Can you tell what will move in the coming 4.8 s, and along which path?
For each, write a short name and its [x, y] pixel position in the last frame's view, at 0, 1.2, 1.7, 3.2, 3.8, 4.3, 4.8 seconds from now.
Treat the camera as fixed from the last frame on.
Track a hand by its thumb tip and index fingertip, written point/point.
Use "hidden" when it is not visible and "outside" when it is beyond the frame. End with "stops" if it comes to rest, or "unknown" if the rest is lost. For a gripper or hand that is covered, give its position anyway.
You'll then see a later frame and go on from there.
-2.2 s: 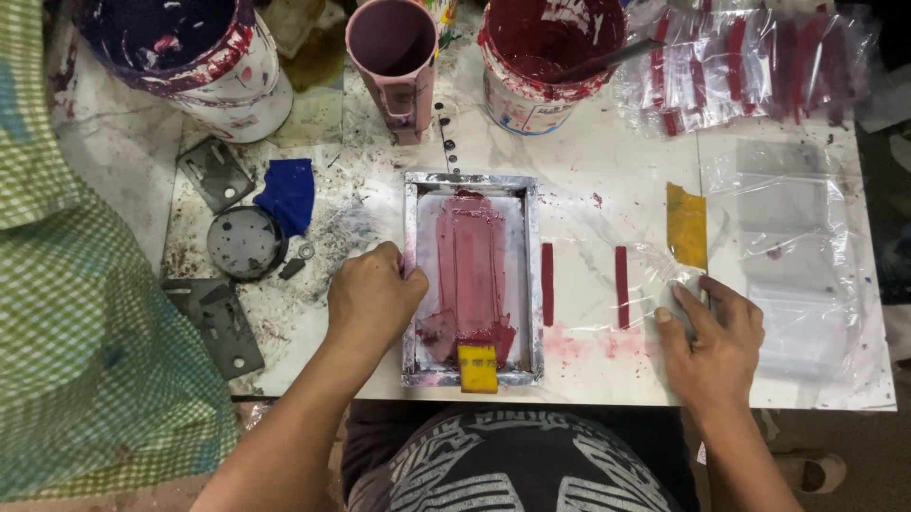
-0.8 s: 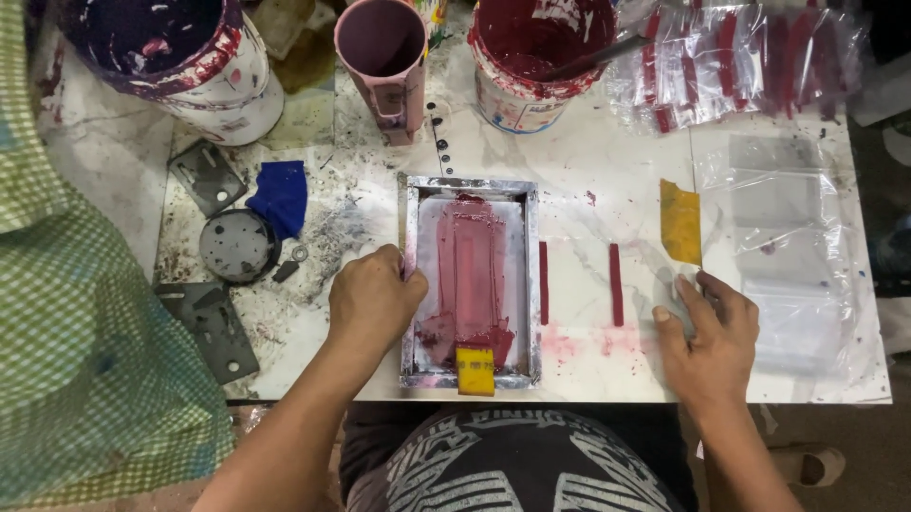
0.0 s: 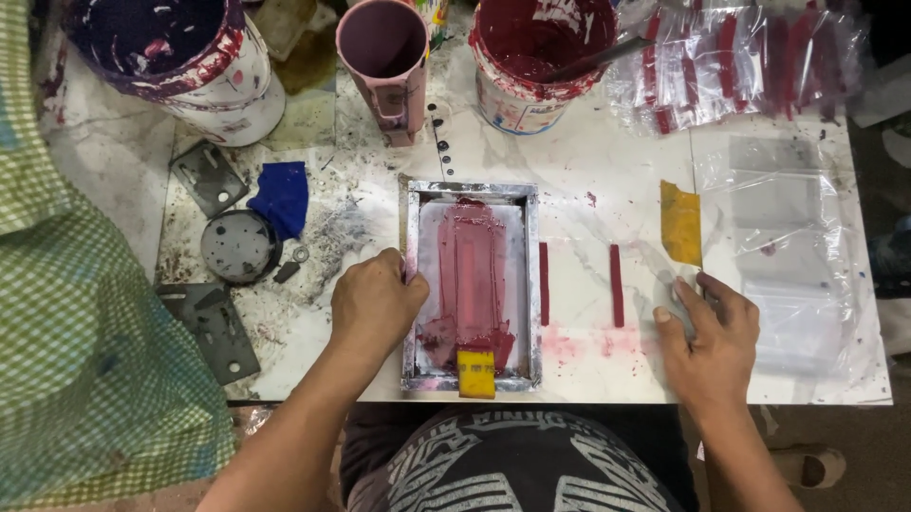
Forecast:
left hand: [413, 279]/[398, 290] [416, 279]/[399, 288] [417, 278]/[399, 287] [420, 278]/[397, 286] [424, 273]/[391, 280] [449, 359]/[418, 287] [447, 384]/[418, 291]
right hand: [663, 310]/[678, 284] [661, 309]/[671, 289] [661, 308]/[669, 291] [665, 310]/[674, 288] [675, 311]/[683, 287] [475, 420]/[478, 368] [462, 387]/[465, 375]

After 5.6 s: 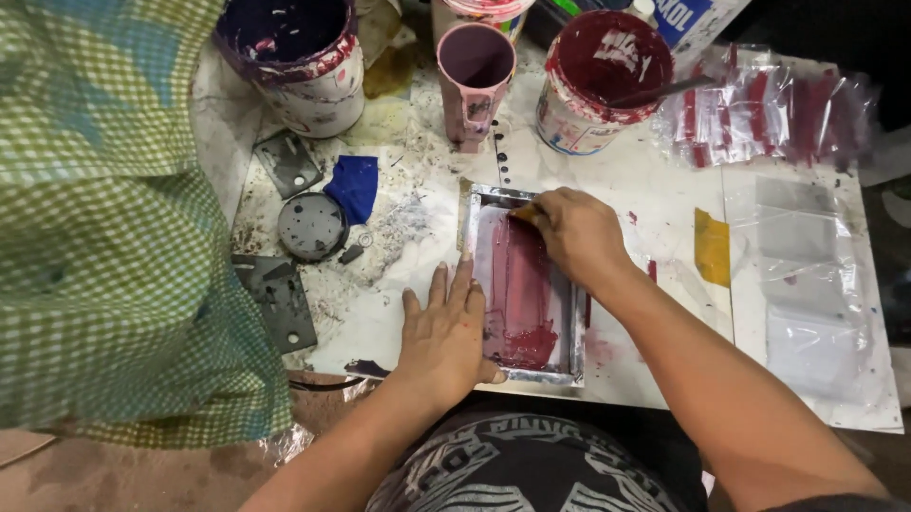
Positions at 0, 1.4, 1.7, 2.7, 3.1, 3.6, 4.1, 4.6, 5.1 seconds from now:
yellow squeegee: [525, 212] [519, 225] [517, 228] [534, 228] [525, 221] [518, 319] [529, 213] [528, 206] [525, 284]
right hand: [535, 217]/[535, 211] [531, 234]/[529, 224] [525, 236]/[522, 227] [537, 231]/[536, 220] [527, 225]/[527, 217] [532, 337]/[532, 335] [536, 217]/[530, 212] [535, 208]/[532, 202] [539, 285]/[539, 279]

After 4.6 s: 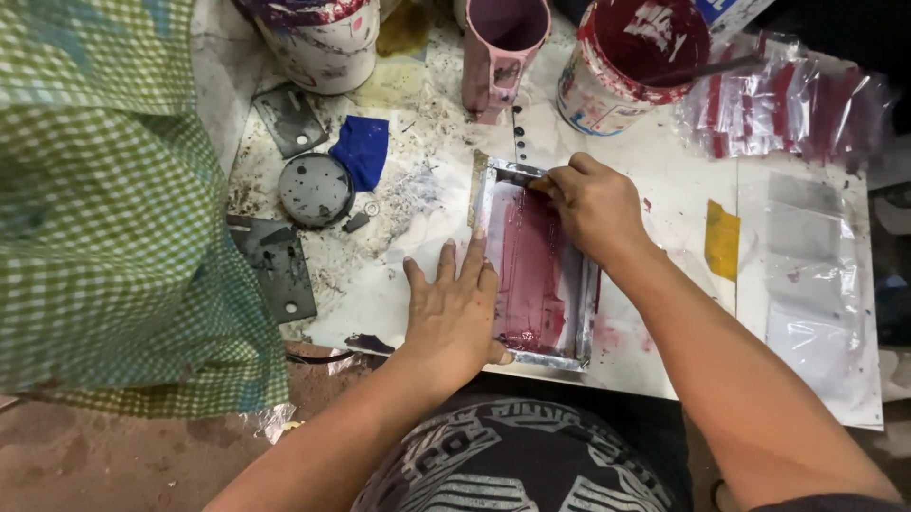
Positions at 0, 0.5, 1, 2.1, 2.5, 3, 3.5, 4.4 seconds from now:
yellow squeegee: [541, 185] [531, 266] [526, 322] [533, 258] [520, 266] [541, 189] [529, 329] [532, 336]
right hand: [551, 187]/[549, 181] [550, 267]/[550, 261] [545, 331]/[530, 321] [553, 249]/[551, 246] [535, 278]/[531, 273] [552, 189]/[552, 187] [552, 348]/[534, 334] [548, 348]/[538, 340]

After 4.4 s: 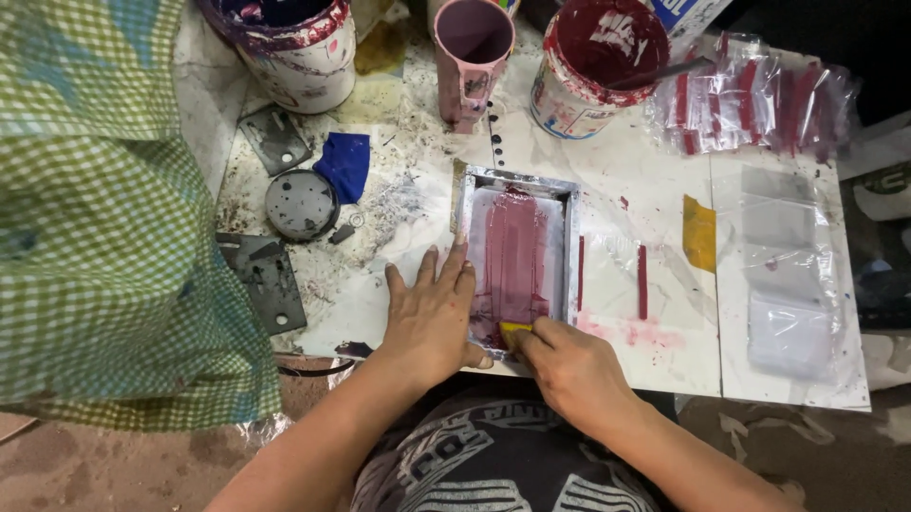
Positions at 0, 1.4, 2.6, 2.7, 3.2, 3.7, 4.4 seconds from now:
metal screen printing frame: [515, 267] [504, 276] [507, 276] [507, 277] [506, 281] [365, 255] [347, 209]
yellow squeegee: [514, 334] [347, 295] stops
left hand: [486, 359]/[469, 268] [469, 253]/[443, 243] [468, 266]/[449, 276] [467, 266]/[447, 280] [462, 263]/[449, 279] [314, 249]/[303, 267] [286, 199]/[279, 211]
right hand: [531, 346]/[521, 339] [709, 317]/[715, 296] [692, 319]/[696, 305] [692, 317]/[696, 304] [693, 318]/[697, 305] [705, 323]/[706, 304] [702, 321]/[706, 302]

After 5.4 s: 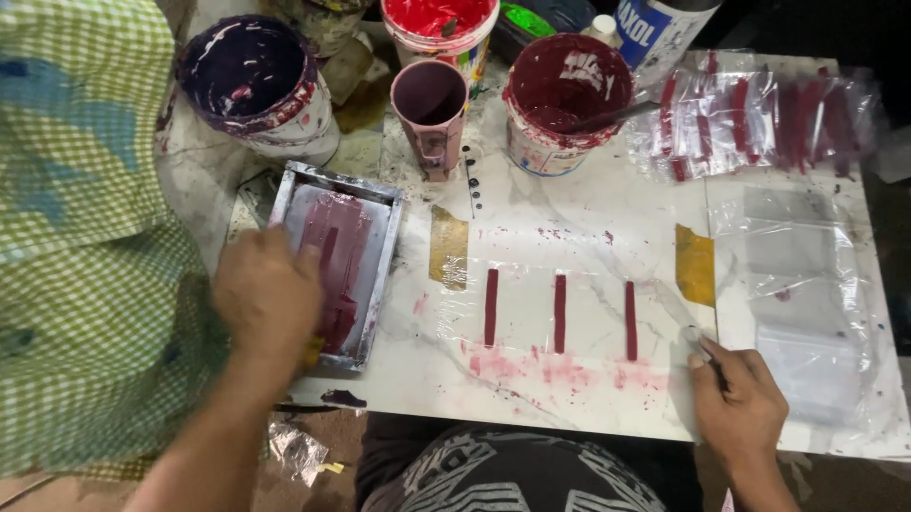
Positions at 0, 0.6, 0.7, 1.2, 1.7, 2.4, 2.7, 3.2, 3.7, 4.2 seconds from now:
clear plastic sheet with red stripes: [559, 313] [557, 312] [556, 311] [556, 305] [610, 279] [763, 161] [749, 117] [761, 109] [748, 115] [748, 115]
left hand: [313, 245]/[282, 235] [444, 277]/[432, 263] [444, 278]/[433, 273] [443, 278]/[436, 283] [480, 255]/[476, 269] [684, 123]/[682, 134] [680, 79]/[677, 87] [682, 81]/[674, 67] [623, 278]/[656, 239] [644, 326]/[634, 303]
right hand: [699, 359]/[708, 336] [699, 310]/[699, 290] [693, 308]/[694, 290] [693, 304]/[698, 300] [781, 284]/[781, 284] outside outside [904, 166]/outside [810, 376]/[836, 361] [814, 355]/[816, 356]

